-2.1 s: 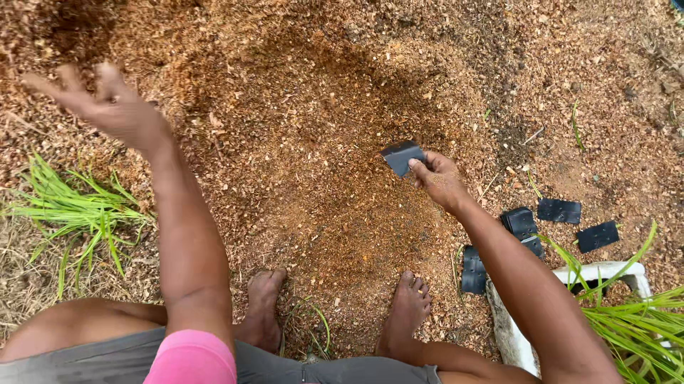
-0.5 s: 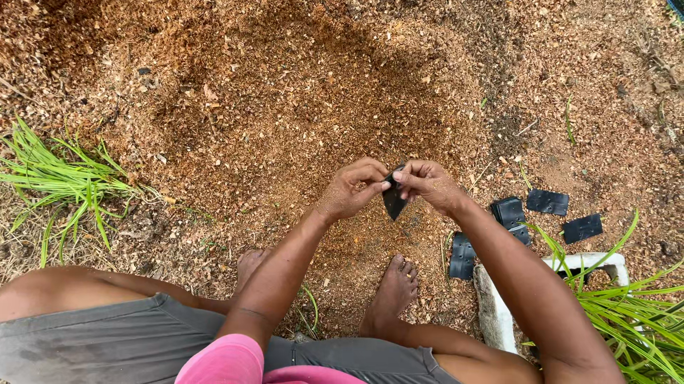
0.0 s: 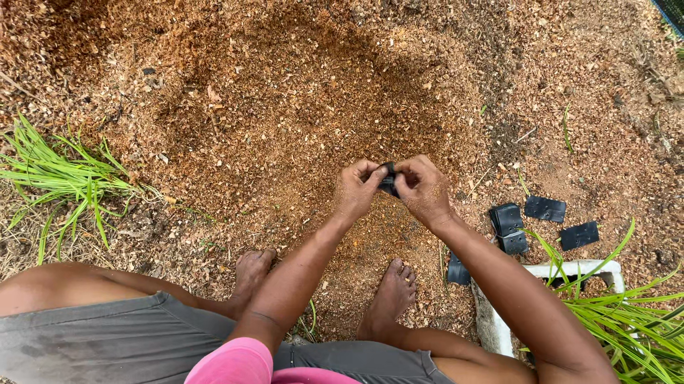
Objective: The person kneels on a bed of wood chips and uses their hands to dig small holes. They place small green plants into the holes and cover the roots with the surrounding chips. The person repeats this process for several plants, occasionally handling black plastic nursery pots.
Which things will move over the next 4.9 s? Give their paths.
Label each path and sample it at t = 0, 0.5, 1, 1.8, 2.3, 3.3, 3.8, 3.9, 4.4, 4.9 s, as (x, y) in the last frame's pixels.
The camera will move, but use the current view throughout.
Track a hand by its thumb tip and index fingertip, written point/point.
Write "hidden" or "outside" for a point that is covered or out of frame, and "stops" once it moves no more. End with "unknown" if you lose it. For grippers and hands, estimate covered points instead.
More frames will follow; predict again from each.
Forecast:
black plastic nursery bag: (389, 179) (395, 170) (386, 173) (387, 175) (381, 176) (380, 176) (393, 178) (390, 181) (376, 173) (384, 177)
left hand: (387, 170)/(384, 173) (386, 173)/(382, 171) (368, 170)/(368, 154) (393, 184)/(384, 167) (403, 193)/(394, 169) (375, 193)/(375, 192) (304, 116)/(279, 103) (320, 136)/(300, 126) (359, 121)/(349, 134) (383, 160)/(389, 143)
right hand: (402, 174)/(399, 170) (412, 169)/(407, 161) (407, 189)/(397, 173) (403, 166)/(407, 170) (413, 169)/(411, 166) (392, 175)/(382, 172) (409, 185)/(403, 174) (403, 181)/(398, 168) (386, 183)/(389, 168) (403, 176)/(392, 173)

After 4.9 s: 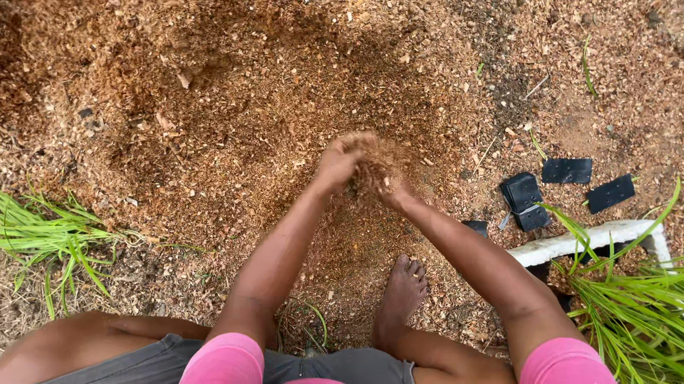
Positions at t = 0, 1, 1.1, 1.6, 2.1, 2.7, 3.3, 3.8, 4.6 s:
black plastic nursery bag: (370, 176) (387, 180) (383, 178) (384, 199) (387, 201) (383, 196) (374, 193) (374, 186) (371, 196)
large striped-leaf seedling: hidden hidden hidden hidden hidden hidden hidden (55, 242) (110, 222)
left hand: (361, 161)/(365, 140) (392, 253)/(406, 233) (361, 206)/(379, 188) (380, 207)/(379, 200) (391, 211)/(391, 203) (381, 217)/(388, 203) (373, 209)/(374, 202) (155, 225)/(167, 227) (185, 196)/(176, 196)
right hand: (390, 168)/(378, 167) (397, 178)/(404, 186) (401, 183)/(409, 189) (393, 204)/(399, 209) (398, 195)/(399, 198) (399, 193)/(400, 196) (386, 191)/(391, 197) (376, 193)/(385, 185) (352, 185)/(360, 177)

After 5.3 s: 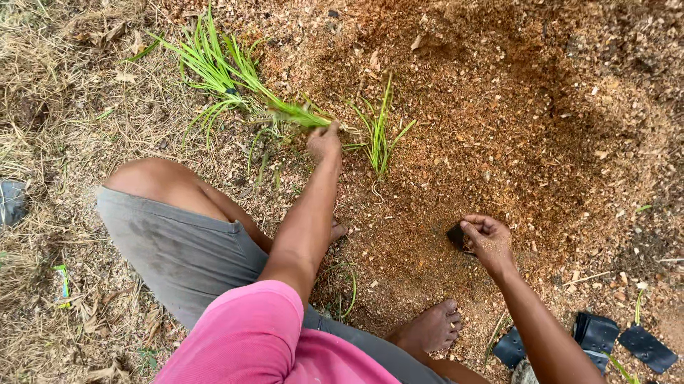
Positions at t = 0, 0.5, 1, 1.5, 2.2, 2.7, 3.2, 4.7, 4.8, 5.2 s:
black plastic nursery bag: (461, 236) (474, 238) stops
large striped-leaf seedling: (294, 113) (561, 195) (630, 255) (582, 246) (525, 240) (512, 239) (479, 268) (499, 238) (511, 234) (508, 224)
small green seedling: (379, 139) (379, 139) (379, 139) (359, 100) (417, 180) (412, 184) (361, 151) stops
left hand: (339, 121)/(332, 129) (501, 221)/(501, 213) (380, 191)/(374, 188) (449, 193)/(442, 185) (483, 222)/(478, 211) (400, 194)/(407, 167) (483, 219)/(509, 221) (452, 203)/(455, 199) (467, 216)/(465, 217) (473, 236)/(482, 218)
right hand: (463, 222)/(466, 218) (506, 209)/(507, 211) (577, 238)/(569, 252) (527, 243)/(525, 251) (511, 250)/(503, 246) (507, 255)/(498, 245) (485, 268)/(475, 247) (492, 257)/(483, 241) (486, 240)/(494, 241) (492, 241)/(497, 231)

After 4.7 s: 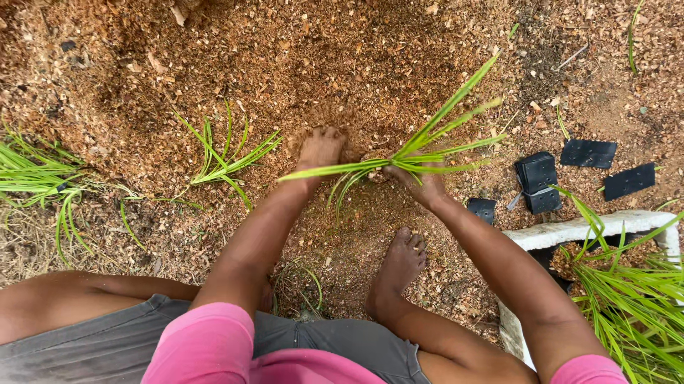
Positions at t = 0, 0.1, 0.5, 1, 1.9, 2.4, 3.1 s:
large striped-leaf seedling: (404, 155) (399, 153) (393, 143) (390, 146) (392, 142) (389, 141) (397, 151)
left hand: (340, 153)/(344, 146) (358, 159)/(360, 159) (379, 171)/(377, 147) (373, 174)/(376, 150) (338, 199)/(331, 184) (362, 168)/(369, 146) (362, 177)/(376, 183)
right hand: (415, 172)/(398, 163) (388, 170)/(397, 164) (395, 166)/(395, 152) (420, 158)/(413, 158) (383, 169)/(391, 157) (388, 182)/(395, 152) (405, 175)/(405, 169)

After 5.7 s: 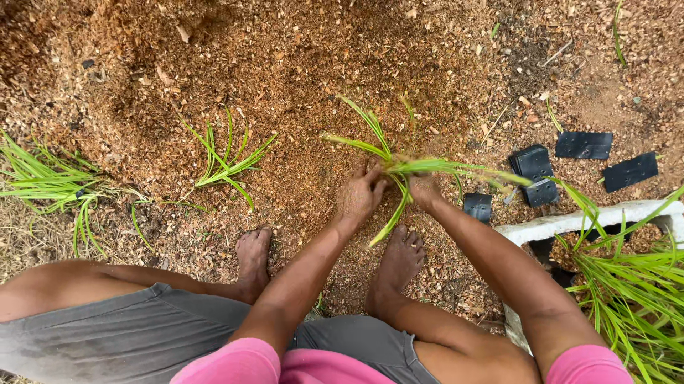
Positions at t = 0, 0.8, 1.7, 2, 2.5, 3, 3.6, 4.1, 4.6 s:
black plastic nursery bag: (394, 179) (398, 182) (392, 178) (393, 187) (406, 187) (412, 200) (391, 197) (403, 207) (495, 253)
large striped-leaf seedling: (395, 163) (396, 172) (393, 177) (397, 177) (429, 172) (419, 186) (404, 182) (415, 184) (556, 273)
left hand: (383, 178)/(383, 167) (387, 189)/(388, 170) (389, 170)/(389, 171) (383, 163)/(382, 161) (396, 185)/(392, 182) (411, 197)/(403, 180) (358, 213)/(366, 188) (392, 196)/(391, 200) (389, 186)/(392, 182)
right hand: (395, 169)/(396, 159) (405, 171)/(406, 156) (421, 176)/(417, 153) (405, 194)/(419, 159) (396, 171)/(402, 160) (410, 198)/(410, 178) (404, 200)/(408, 185) (394, 201)/(394, 202) (458, 277)/(461, 271)

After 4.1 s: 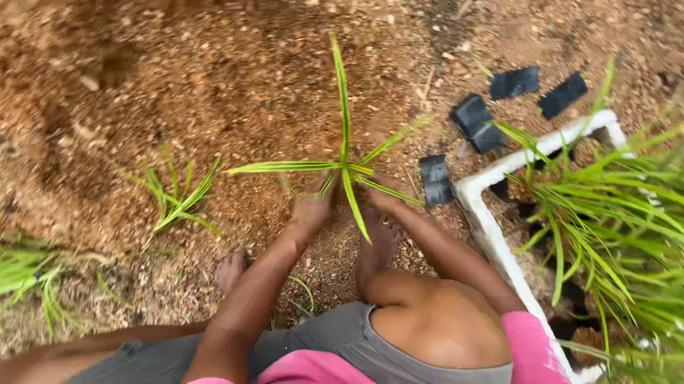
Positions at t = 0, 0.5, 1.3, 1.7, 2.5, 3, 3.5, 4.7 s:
black plastic nursery bag: (347, 189) (447, 204) (564, 300) stops
large striped-leaf seedling: (345, 164) (511, 205) (646, 332) (613, 280) stops
black plastic nursery bag: (435, 179) (435, 179) (435, 179) (435, 179) (422, 155) (360, 142) (397, 161) (383, 183)
black plastic nursery bag: hidden hidden hidden hidden hidden (411, 162) (439, 139) (439, 139)
left hand: (338, 182)/(338, 186) (335, 173)/(337, 168) (330, 200)/(328, 193) (367, 211)/(374, 186) (385, 176)/(392, 165) (357, 136)/(361, 133) (399, 156)/(398, 154) (384, 179)/(375, 188)
right hand: (353, 185)/(354, 186) (429, 236)/(431, 231) (551, 313)/(553, 314) (434, 206)/(437, 192) (430, 165)/(427, 169) (426, 174)/(430, 179) (410, 175)/(408, 177) (391, 176)/(386, 178)

